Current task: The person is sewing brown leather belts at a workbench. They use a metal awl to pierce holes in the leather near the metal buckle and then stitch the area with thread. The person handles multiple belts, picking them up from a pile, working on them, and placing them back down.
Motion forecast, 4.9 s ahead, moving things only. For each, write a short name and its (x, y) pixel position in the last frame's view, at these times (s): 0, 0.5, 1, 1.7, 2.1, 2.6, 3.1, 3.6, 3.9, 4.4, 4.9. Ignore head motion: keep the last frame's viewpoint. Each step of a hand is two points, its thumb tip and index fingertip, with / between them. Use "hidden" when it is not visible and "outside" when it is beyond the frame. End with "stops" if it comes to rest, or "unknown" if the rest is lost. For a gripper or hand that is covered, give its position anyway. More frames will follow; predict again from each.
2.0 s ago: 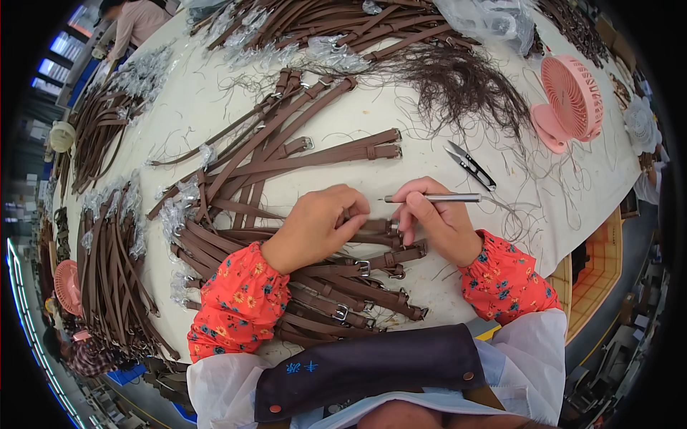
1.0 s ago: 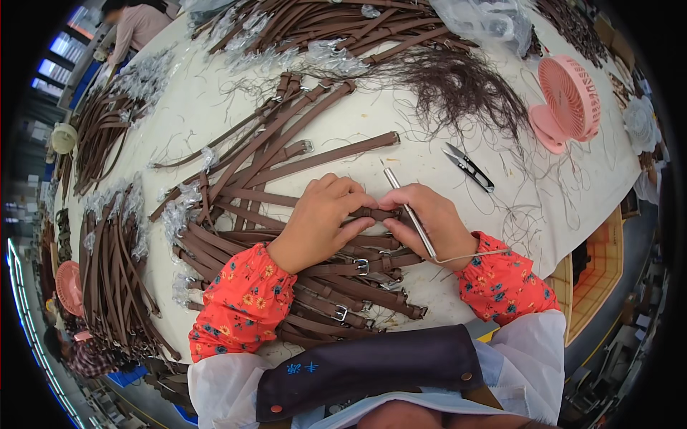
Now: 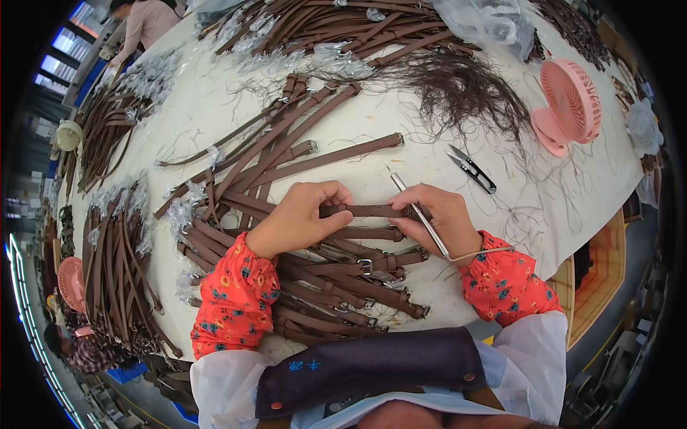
metal awl: (420, 214) (414, 210) (429, 199) (439, 194) (436, 195) (437, 194) stops
brown leather belt: (281, 209) (291, 194) (296, 195) (298, 194) (298, 195) (296, 194) (297, 194) (297, 195) (288, 194) (295, 192) (298, 194)
left hand: (347, 219)/(344, 211) (367, 217)/(367, 198) (369, 211)/(364, 202) (368, 212)/(366, 207) (368, 212)/(365, 206) (366, 202)/(363, 196) (371, 201)/(370, 196) (366, 192)/(365, 185) (361, 200)/(365, 188) (368, 195)/(376, 187) (371, 203)/(376, 198)
right hand: (395, 223)/(398, 207) (397, 216)/(394, 198) (408, 197)/(404, 179) (415, 194)/(403, 203) (412, 196)/(399, 203) (414, 193)/(401, 202) (415, 191)/(401, 199) (414, 192)/(400, 200) (424, 183)/(408, 185) (422, 188)/(406, 183) (423, 187)/(408, 196)

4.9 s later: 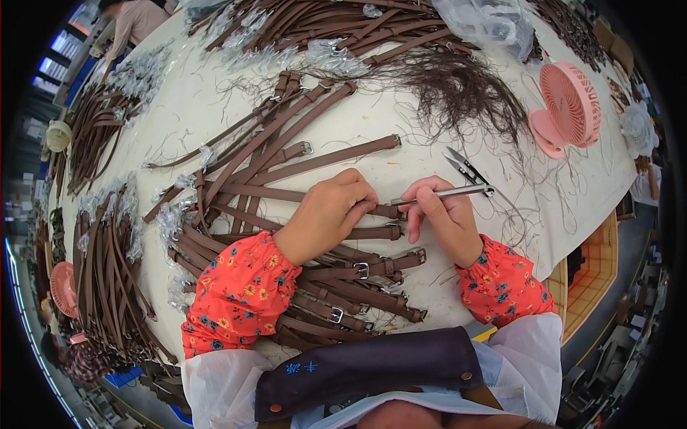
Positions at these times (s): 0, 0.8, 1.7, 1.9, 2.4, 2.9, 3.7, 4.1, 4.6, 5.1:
brown leather belt: (292, 196) (292, 197) (293, 198) (294, 198) (293, 198) (294, 198) (368, 241) stops
brown leather belt: (306, 165) (306, 165) (306, 165) (306, 165) (306, 165) (306, 165) (282, 200) (288, 200) stops
left hand: (368, 206)/(372, 201) (366, 207)/(366, 201) (365, 205)/(368, 197) (368, 203)/(367, 197) (369, 204)/(367, 198) (362, 193)/(360, 188) (362, 207)/(362, 193) (367, 208)/(366, 203) (368, 204)/(367, 199) (370, 196)/(370, 191)
right hand: (422, 191)/(406, 199) (411, 198)/(398, 210) (416, 194)/(401, 203) (414, 195)/(400, 204) (413, 194)/(398, 205) (412, 196)/(397, 205) (433, 183)/(414, 179) (421, 189)/(406, 201) stops

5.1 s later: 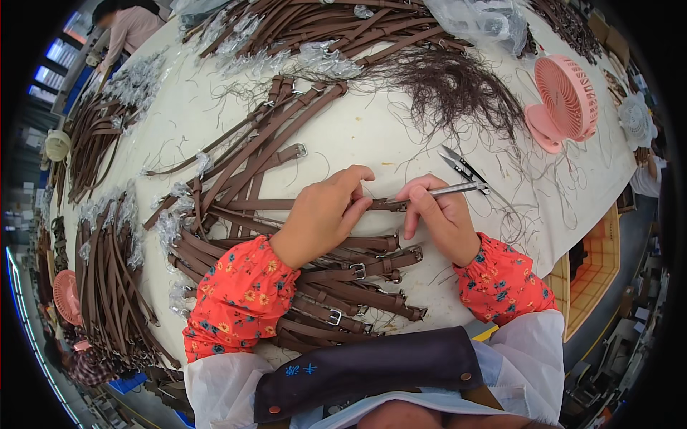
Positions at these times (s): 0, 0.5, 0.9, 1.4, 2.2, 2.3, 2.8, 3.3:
left hand: (367, 198)/(366, 193) (366, 199)/(365, 196) (363, 198)/(362, 189) (363, 213)/(359, 201) (364, 200)/(363, 197) (365, 201)/(364, 197) (363, 205)/(361, 201) (362, 209)/(361, 204)
right hand: (416, 189)/(400, 201) (414, 189)/(399, 200) (418, 187)/(401, 195) (424, 183)/(405, 187) (415, 191)/(399, 203) stops

